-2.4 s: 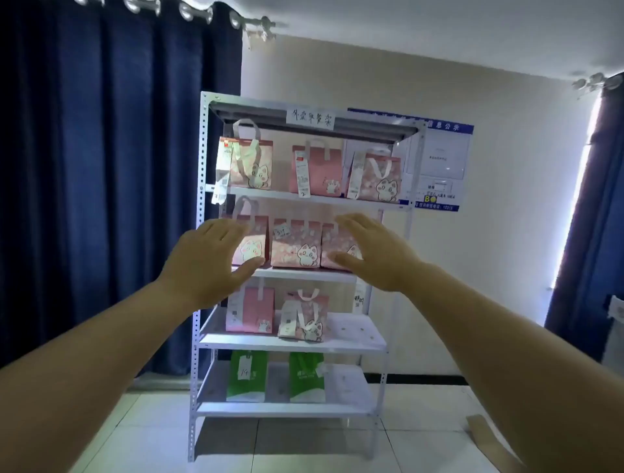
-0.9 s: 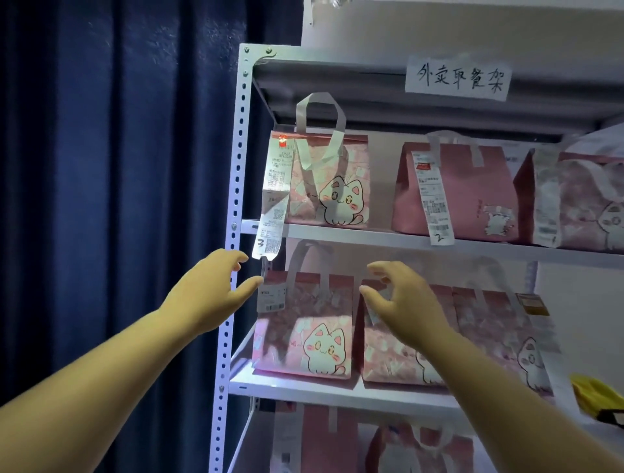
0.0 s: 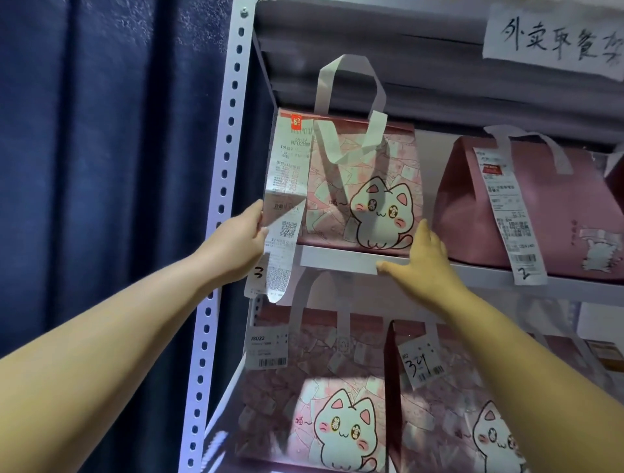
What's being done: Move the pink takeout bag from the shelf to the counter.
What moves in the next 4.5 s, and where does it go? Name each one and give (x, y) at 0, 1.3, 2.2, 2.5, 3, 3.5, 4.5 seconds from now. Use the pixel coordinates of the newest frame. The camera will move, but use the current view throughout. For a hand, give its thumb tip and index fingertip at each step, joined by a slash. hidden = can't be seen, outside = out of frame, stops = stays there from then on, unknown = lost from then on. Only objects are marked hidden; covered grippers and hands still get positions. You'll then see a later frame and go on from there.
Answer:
left hand: (265, 223)/(275, 209) (460, 247)/(452, 234) (507, 247)/(486, 232) (509, 242)/(477, 209) outside/(616, 243) outside outside
right hand: (377, 261)/(422, 215) (537, 248)/(541, 237) (575, 257)/(602, 235) (597, 252)/outside outside outside outside

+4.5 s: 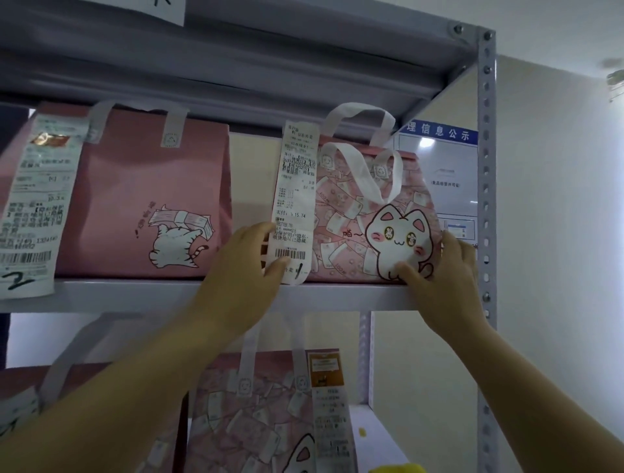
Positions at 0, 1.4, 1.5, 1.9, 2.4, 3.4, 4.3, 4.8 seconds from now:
pink cat takeout bag with receipt 1: (361, 213) (62, 242) stops
pink cat takeout bag with label 39: (97, 410) (97, 410) (97, 410) (97, 410) (97, 410) (97, 410) (78, 466) (71, 470)
left hand: (288, 252)/(276, 216) outside outside outside outside outside outside outside
right hand: (398, 264)/(434, 230) outside outside outside outside outside outside outside

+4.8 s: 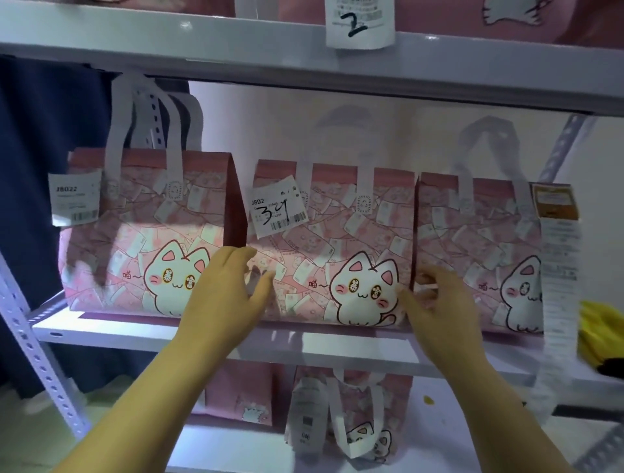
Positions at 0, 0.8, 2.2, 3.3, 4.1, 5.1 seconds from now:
pink cat takeout bag with long receipt and orange sticker: (485, 254) (485, 254) (523, 263) hidden hidden hidden
left hand: (270, 267)/(255, 245) (433, 308)/(423, 286) (461, 301)/(447, 268) outside unknown
right hand: (399, 284)/(411, 267) (560, 338)/(568, 331) (622, 328)/(615, 312) unknown

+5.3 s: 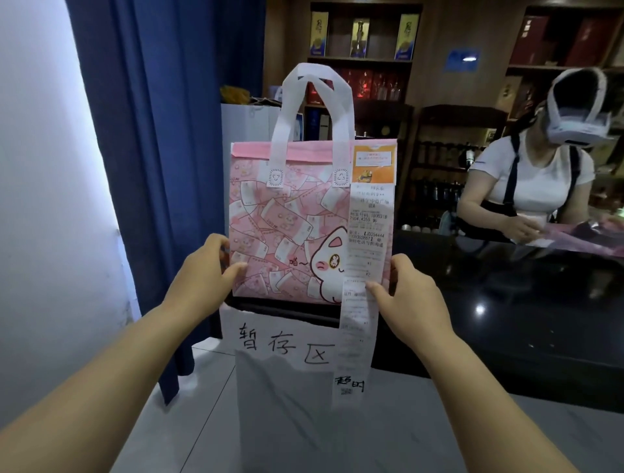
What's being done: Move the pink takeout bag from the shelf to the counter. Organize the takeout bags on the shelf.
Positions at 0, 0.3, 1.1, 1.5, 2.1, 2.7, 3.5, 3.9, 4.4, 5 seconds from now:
pink cat takeout bag with long receipt and orange sticker: (312, 222) (307, 218) (266, 378) (266, 378) (266, 378) hidden hidden hidden hidden hidden
left hand: (247, 261)/(234, 247) (245, 262)/(233, 254) outside unknown
right hand: (367, 280)/(378, 268) (361, 276)/(372, 264) outside/(327, 471) unknown

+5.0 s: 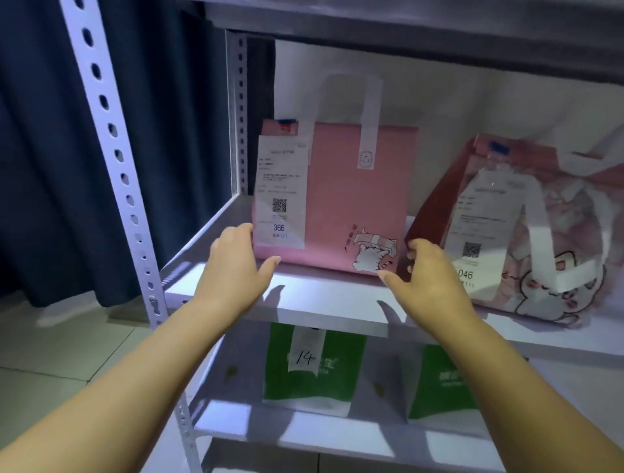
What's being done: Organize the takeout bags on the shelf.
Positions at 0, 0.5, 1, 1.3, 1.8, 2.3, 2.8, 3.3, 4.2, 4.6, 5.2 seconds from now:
plain pink takeout bag with receipt 366: (333, 198) (335, 196) (331, 201) (318, 203) stops
pink cat takeout bag with receipt 046: (527, 232) (527, 232) (527, 232) (527, 232) (507, 227) (493, 222) (482, 233) stops
green pizza bag with receipt 14: (312, 369) (312, 369) (312, 369) (312, 369) (312, 369) (312, 369) (312, 369) (312, 369) (318, 343) stops
left hand: (276, 255)/(256, 234) (278, 243)/(258, 232) (278, 245)/(260, 222) (361, 270)/(349, 248) (458, 282)/(426, 241) (462, 289)/(439, 250) (470, 320)/(444, 281) (373, 402)/(356, 391) (281, 377)/(270, 372) (282, 380)/(265, 369) (389, 438)/(378, 419)
right hand: (380, 269)/(405, 246) (370, 260)/(389, 258) (381, 252)/(399, 228) (455, 277)/(459, 265) (592, 299)/outside (563, 304)/(579, 279) (587, 313)/(599, 297) (432, 408)/(430, 405) (336, 398)/(350, 392) (345, 398)/(359, 382) (453, 434)/(457, 425)

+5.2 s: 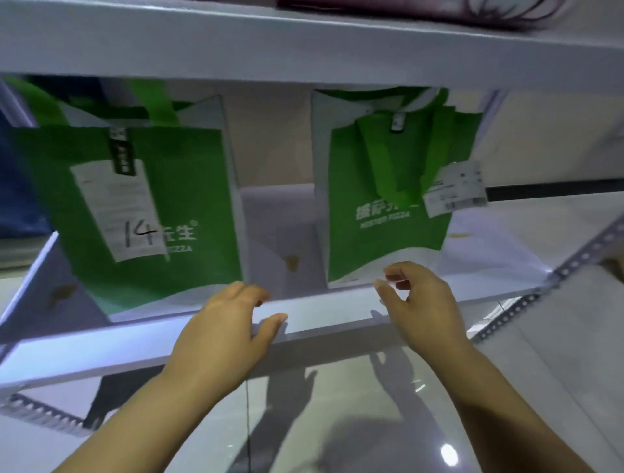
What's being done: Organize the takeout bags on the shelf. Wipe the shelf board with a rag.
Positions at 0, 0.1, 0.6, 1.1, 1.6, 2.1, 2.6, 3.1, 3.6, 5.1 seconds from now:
green pizza bag with small label: (390, 190) (390, 190) (390, 193) (389, 193) (423, 188) (423, 188) (423, 188) (423, 188) (423, 188) hidden
left hand: (287, 308)/(273, 289) (309, 302)/(294, 281) (357, 271)/(339, 234) (360, 270)/(340, 231) (360, 278)/(346, 248) outside/(538, 71) unknown
right hand: (379, 279)/(384, 268) (407, 273)/(414, 263) (427, 263)/(450, 235) (423, 258)/(439, 235) (441, 267)/(449, 256) outside unknown

